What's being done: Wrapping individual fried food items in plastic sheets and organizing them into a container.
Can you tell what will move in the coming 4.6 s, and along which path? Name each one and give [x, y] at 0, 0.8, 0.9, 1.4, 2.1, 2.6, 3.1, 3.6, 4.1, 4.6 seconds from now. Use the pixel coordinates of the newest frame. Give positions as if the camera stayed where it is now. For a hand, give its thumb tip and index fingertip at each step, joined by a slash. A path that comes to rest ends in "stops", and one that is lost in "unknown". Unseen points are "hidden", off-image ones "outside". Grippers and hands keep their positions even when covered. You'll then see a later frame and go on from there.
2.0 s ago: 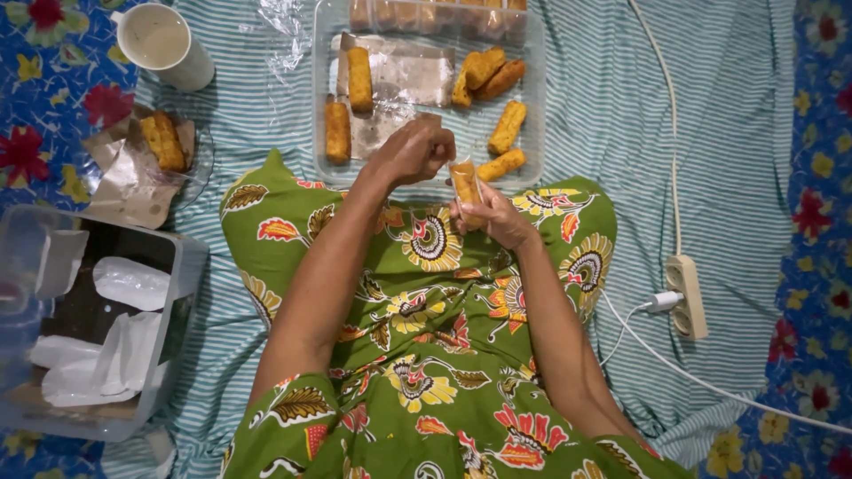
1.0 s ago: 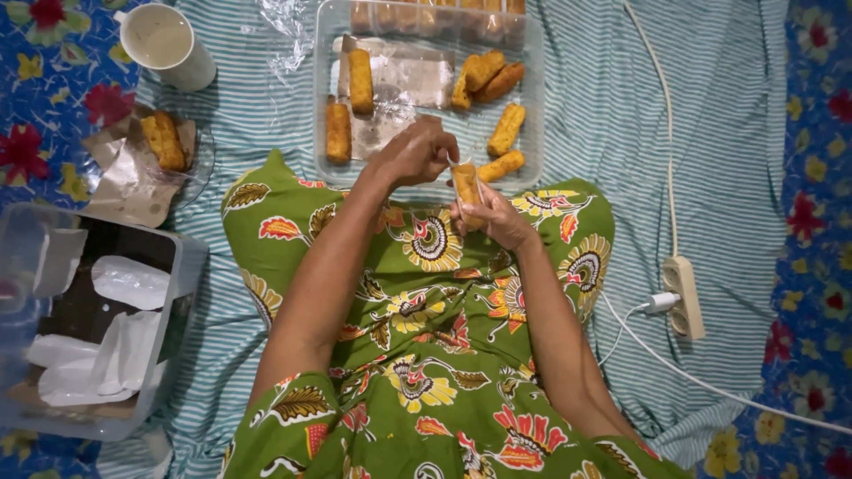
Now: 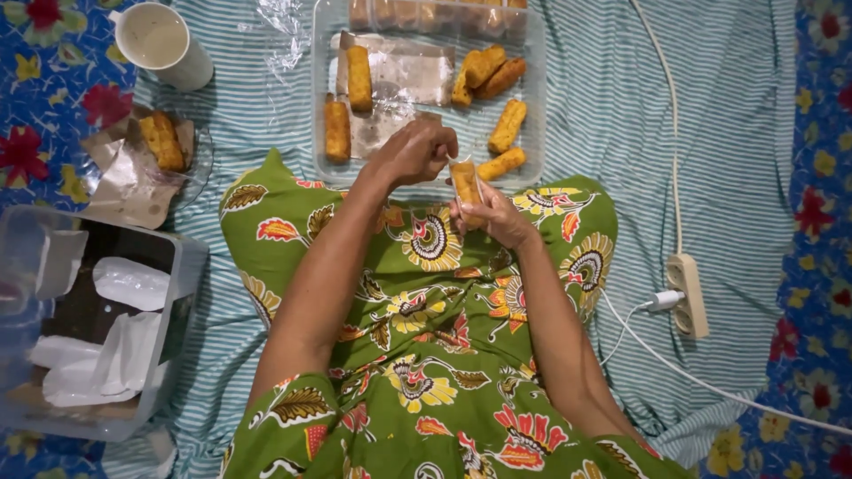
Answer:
left hand: [446, 155]/[450, 156] [444, 154]/[445, 155] [446, 153]/[451, 152] [446, 151]/[451, 151] [458, 167]/[466, 160] [459, 169]/[470, 156] [459, 160]/[461, 154] [460, 166]/[463, 163] [465, 156]/[468, 147] [456, 157]/[463, 152]
right hand: [462, 207]/[455, 179] [463, 207]/[455, 177] [463, 207]/[456, 175] [465, 207]/[456, 179] [459, 215]/[447, 190] [461, 215]/[448, 189] [463, 217]/[448, 193] [462, 212]/[447, 190] [479, 191]/[459, 169] [480, 191]/[455, 174]

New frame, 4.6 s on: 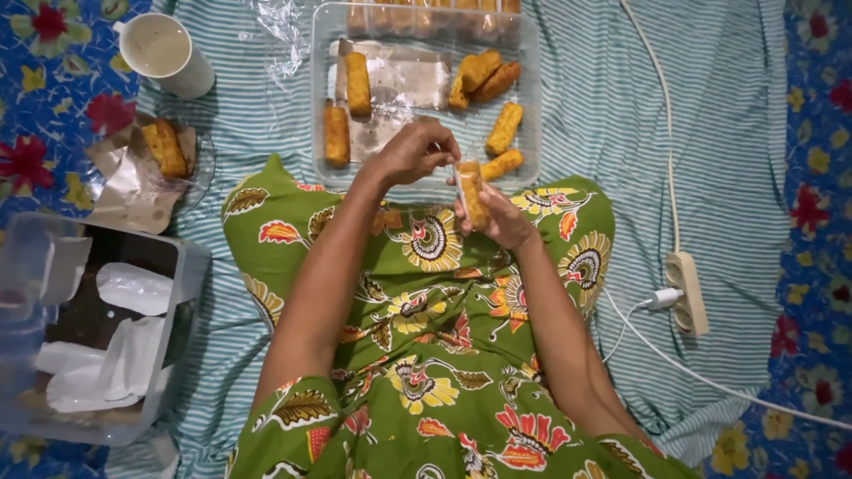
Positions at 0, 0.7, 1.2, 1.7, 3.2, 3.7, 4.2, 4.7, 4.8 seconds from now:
fried snack stick in clear plastic wrapper: [471, 193] [465, 192] [458, 197] [467, 185] [468, 181] [478, 183] [484, 179] stops
left hand: [452, 159]/[459, 154] [450, 149]/[447, 149] [463, 157]/[449, 155] [455, 129]/[448, 128] [478, 166]/[471, 125] [478, 159]/[468, 122] [476, 162]/[471, 132] stops
right hand: [477, 192]/[452, 176] [494, 176]/[452, 169] [503, 171]/[445, 174] [479, 178]/[460, 167] [511, 158]/[458, 159] [491, 163]/[466, 167] [499, 158]/[473, 165] stops

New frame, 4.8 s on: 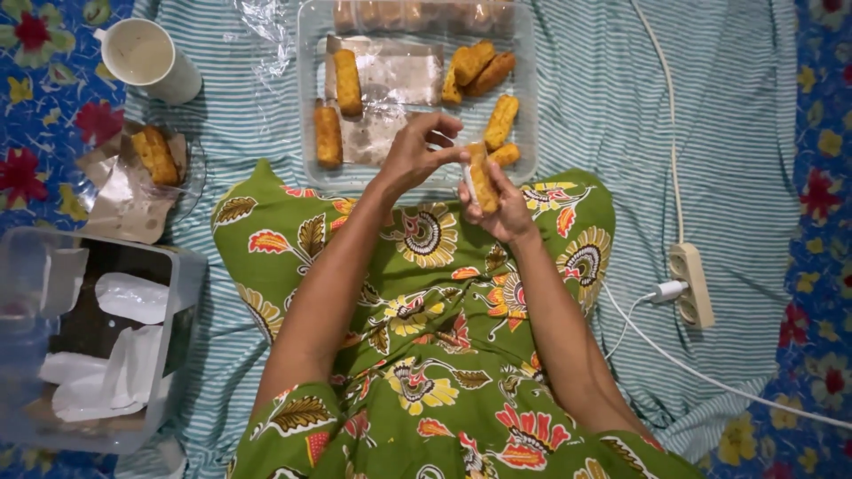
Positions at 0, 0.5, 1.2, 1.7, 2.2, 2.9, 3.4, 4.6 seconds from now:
fried snack stick in clear plastic wrapper: [481, 180] [482, 183] [484, 179] [484, 179] [464, 185] [453, 184] [454, 184] [476, 177]
left hand: [471, 155]/[461, 127] [469, 158]/[465, 141] [452, 124]/[449, 120] [466, 140]/[462, 136] [464, 141]/[455, 138] [447, 134]/[441, 137] [456, 147]/[440, 152] [459, 140]/[460, 136]
right hand: [496, 158]/[464, 157] [497, 160]/[466, 161] [497, 159]/[460, 155] [498, 159]/[465, 157] [474, 172]/[453, 165] [447, 204]/[447, 168] [443, 203]/[441, 170] [475, 185]/[465, 159]

